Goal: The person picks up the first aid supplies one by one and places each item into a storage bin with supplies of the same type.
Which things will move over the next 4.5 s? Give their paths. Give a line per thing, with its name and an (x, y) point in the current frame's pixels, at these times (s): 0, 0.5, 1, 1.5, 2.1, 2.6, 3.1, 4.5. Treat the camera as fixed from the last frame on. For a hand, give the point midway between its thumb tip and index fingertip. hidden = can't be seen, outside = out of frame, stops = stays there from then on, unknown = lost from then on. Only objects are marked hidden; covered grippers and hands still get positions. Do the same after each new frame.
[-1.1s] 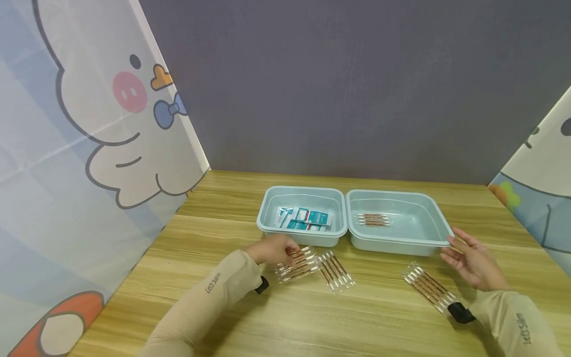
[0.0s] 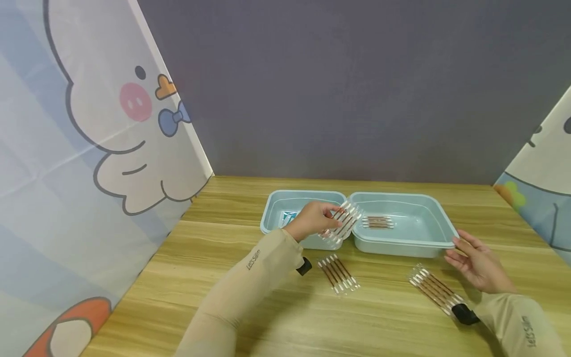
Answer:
clear pack of brown cotton swabs: (340, 223) (355, 211) (376, 200) (381, 211) (382, 206) (382, 220) (384, 228) (384, 228)
left hand: (347, 222) (361, 207) (377, 196) (379, 212) (381, 211) (383, 209) (386, 218) (349, 280)

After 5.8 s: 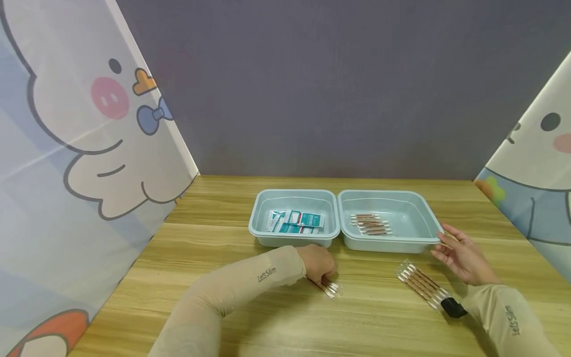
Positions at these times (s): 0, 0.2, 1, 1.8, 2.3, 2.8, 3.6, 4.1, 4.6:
clear pack of brown cotton swabs: (325, 283) (324, 282) (329, 279) (340, 258) (345, 233) (340, 223) (359, 199) (364, 187) (373, 185)
left hand: (320, 289) (321, 289) (329, 287) (346, 264) (350, 238) (346, 225) (358, 205) (360, 197) (369, 195)

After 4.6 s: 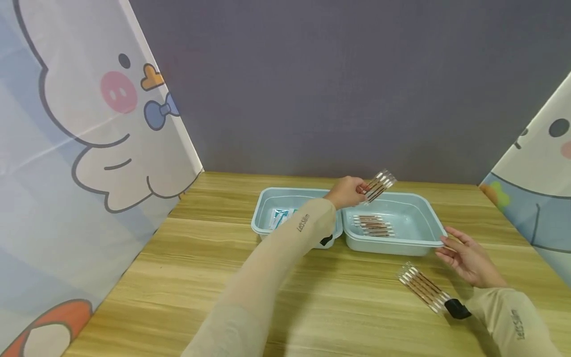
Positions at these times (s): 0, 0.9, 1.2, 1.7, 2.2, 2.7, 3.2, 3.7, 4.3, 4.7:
clear pack of brown cotton swabs: (377, 186) (380, 212) (378, 223) (373, 226) stops
left hand: (372, 196) (380, 212) (380, 218) (377, 211) (370, 211) (327, 199) (269, 203) (244, 212) (252, 225) (255, 223)
right hand: (452, 236) (451, 236) (451, 236) (452, 236) (452, 236) (453, 238) (457, 247) (448, 269) (429, 280) (416, 284)

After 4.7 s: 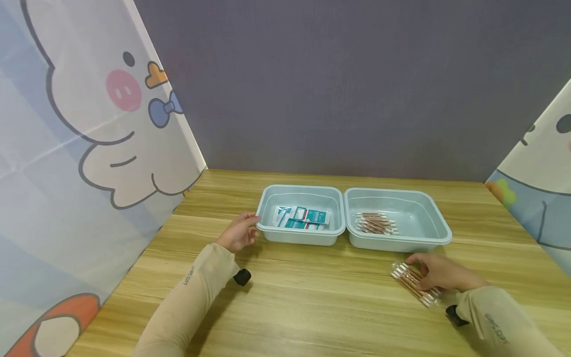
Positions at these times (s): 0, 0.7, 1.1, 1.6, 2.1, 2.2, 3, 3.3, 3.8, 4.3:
clear pack of brown cotton swabs: (416, 284) (414, 283) (413, 288) (410, 285) (403, 281) (400, 279) (400, 248) (402, 224) (397, 195) (391, 191)
right hand: (418, 282) (415, 282) (421, 293) (419, 292) (408, 285) (406, 285) (403, 248) (407, 219) (402, 190) (394, 186)

